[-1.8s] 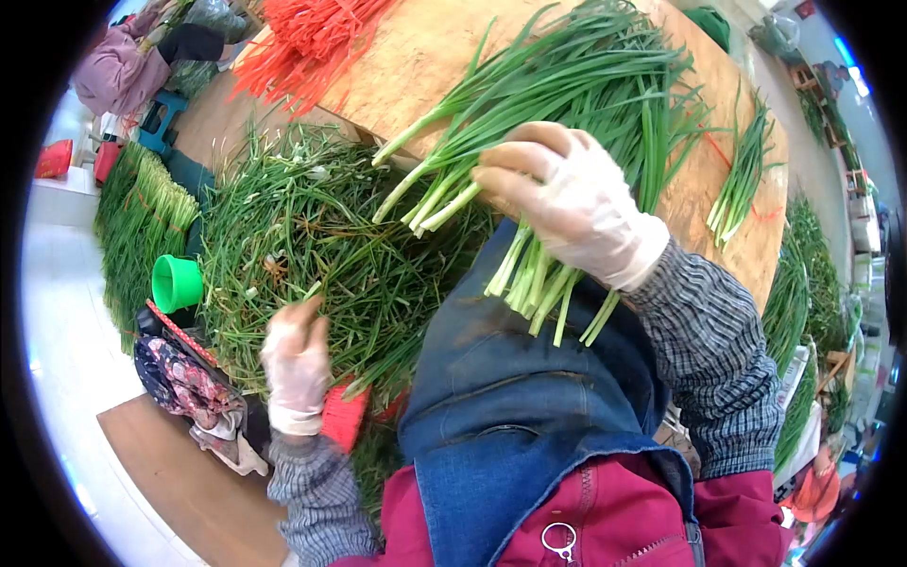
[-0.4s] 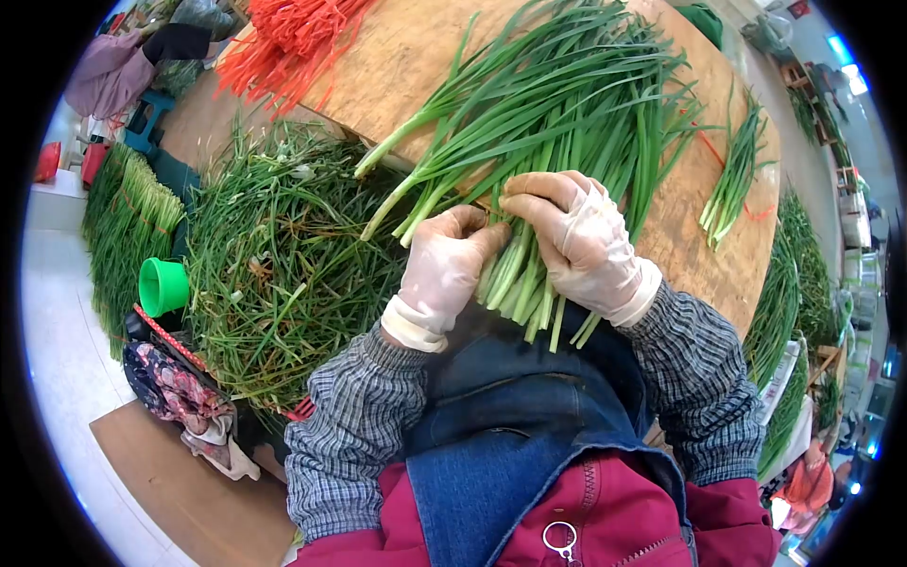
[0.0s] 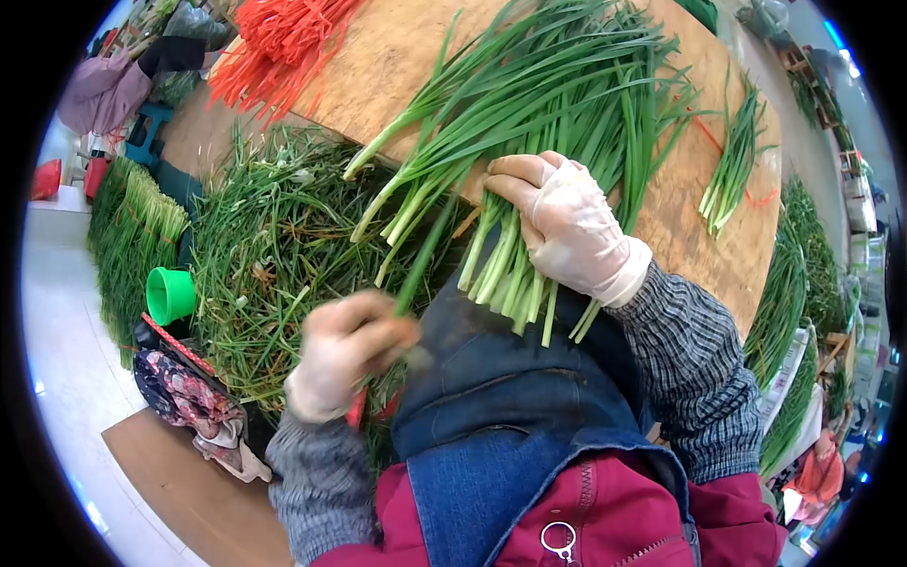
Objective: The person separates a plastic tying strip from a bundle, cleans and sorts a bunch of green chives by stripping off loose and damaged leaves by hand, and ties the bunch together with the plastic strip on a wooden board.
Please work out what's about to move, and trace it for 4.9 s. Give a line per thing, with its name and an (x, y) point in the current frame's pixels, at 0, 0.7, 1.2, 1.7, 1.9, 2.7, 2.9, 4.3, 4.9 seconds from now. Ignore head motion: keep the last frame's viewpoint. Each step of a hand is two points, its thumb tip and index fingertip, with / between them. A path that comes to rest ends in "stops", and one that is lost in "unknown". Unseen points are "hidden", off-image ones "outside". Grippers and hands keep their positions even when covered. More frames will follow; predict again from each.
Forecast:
bunch of green chives: (560, 120) (573, 141) (604, 143) (616, 150) (628, 149) (614, 147) (614, 154) (593, 130) (589, 128)
left hand: (391, 324)/(397, 329) (499, 242)/(502, 227) (549, 246)/(543, 230) (588, 241)/(584, 215) (574, 166)/(574, 156) (567, 211)/(578, 188) (340, 193)/(339, 173) (468, 286)/(468, 269) (413, 198)/(415, 202)
right hand: (527, 216)/(498, 182) (554, 232)/(560, 195) (575, 282)/(592, 222) (612, 282)/(610, 230) (633, 287)/(624, 230) (584, 293)/(599, 232) (584, 294)/(597, 232) (503, 199)/(497, 208) unknown

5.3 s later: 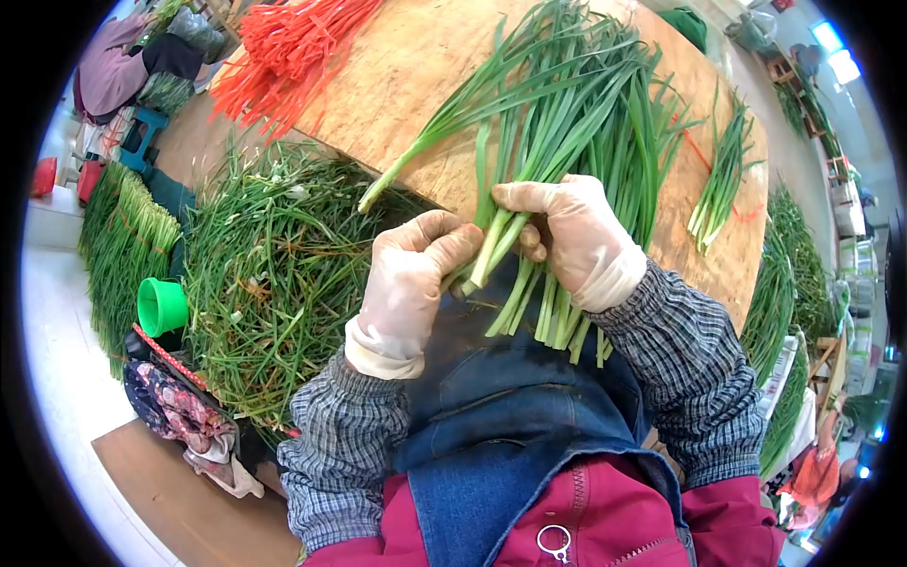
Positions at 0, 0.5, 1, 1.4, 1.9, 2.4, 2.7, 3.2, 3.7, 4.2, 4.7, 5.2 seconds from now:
bunch of green chives: (584, 153) (577, 163) (584, 164) (588, 165) (579, 169) (587, 152) (590, 148) (587, 162) (589, 161) (590, 165) (601, 163) (587, 165)
single chive stalk: (439, 128) (439, 128) (439, 128) (439, 128) (439, 128) (439, 128) (473, 119) (529, 164) hidden hidden hidden hidden
left hand: (471, 227)/(479, 239) (437, 225)/(454, 228) (524, 256)/(519, 252) (394, 328)/(390, 326) (415, 280)/(401, 261) (497, 269)/(497, 267) (416, 204)/(413, 199) (513, 258)/(508, 263) (522, 227)/(522, 247) (525, 211)/(524, 217) (428, 287)/(435, 286) (479, 297)/(480, 296)
right hand: (502, 190)/(503, 203) (547, 214)/(543, 234) (547, 224)/(543, 239) (562, 203)/(561, 221) (545, 239)/(544, 250) (528, 226)/(521, 236) (543, 222)/(540, 226) (533, 231)/(535, 232) (539, 221)/(534, 222) (545, 212)/(539, 216) (567, 198)/(538, 194) (541, 216)/(512, 209)

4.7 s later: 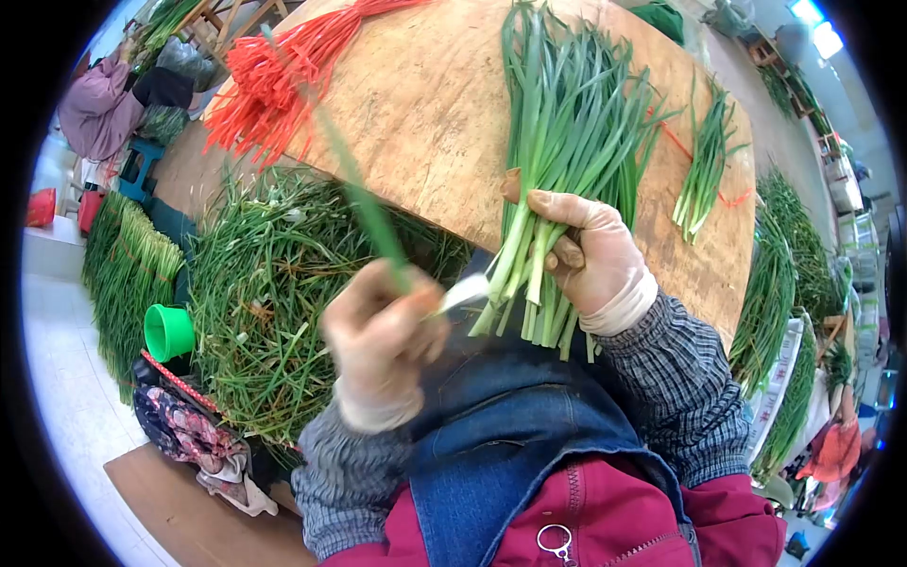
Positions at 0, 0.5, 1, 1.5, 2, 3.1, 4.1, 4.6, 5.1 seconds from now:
bunch of green chives: (567, 163) (552, 167) (554, 168) (554, 166) (592, 206) (503, 199) (603, 128) (533, 204) (630, 151)
left hand: (408, 293)/(415, 292) (459, 301)/(461, 300) (488, 284)/(491, 296) (342, 295)/(341, 287) (499, 256)/(491, 262) (488, 376)/(487, 351) (580, 284)/(584, 237) (510, 242)/(517, 240) (641, 201)/(617, 160)
right hand: (536, 201)/(509, 200) (511, 219)/(486, 216) (523, 218)/(489, 217) (528, 223)/(497, 201) (645, 256)/(635, 253) (555, 245)/(519, 259) (617, 103)/(594, 105) (546, 188)/(531, 189) (677, 83)/(634, 71)

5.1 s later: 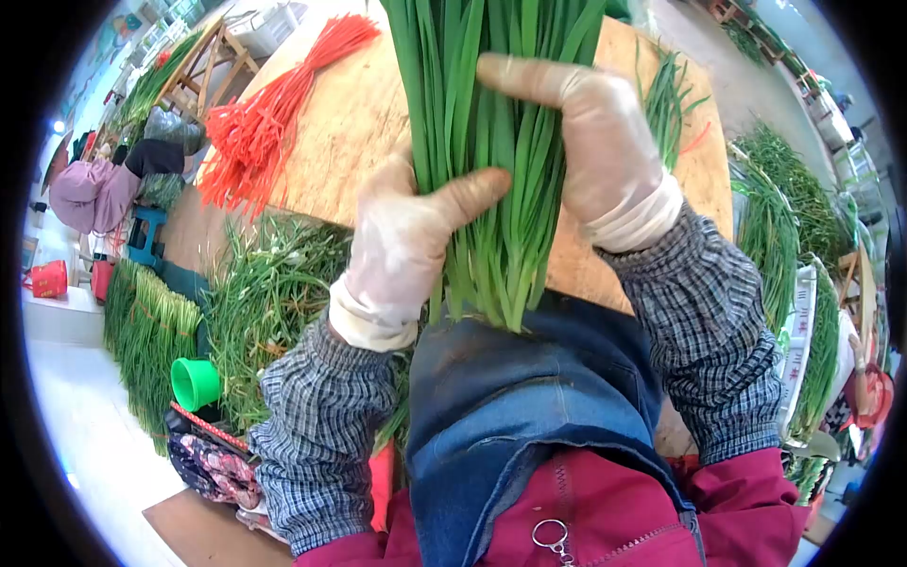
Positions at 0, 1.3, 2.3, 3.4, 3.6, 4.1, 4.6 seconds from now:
bunch of green chives: (489, 135) (738, 107) (651, 111) (645, 114) (645, 115) (654, 116) (657, 117)
left hand: (505, 173)/(496, 146) (750, 79)/(724, 90) (632, 90)/(611, 98) (648, 188)/(638, 179) (656, 177)/(649, 180) (484, 302)/(468, 305) (592, 131)/(597, 110)
right hand: (504, 60)/(476, 66) (738, 63)/(723, 64) (651, 88)/(653, 98) (639, 110)/(662, 89) (640, 111)/(662, 89) (642, 105)/(668, 87) (719, 157)/(719, 139)

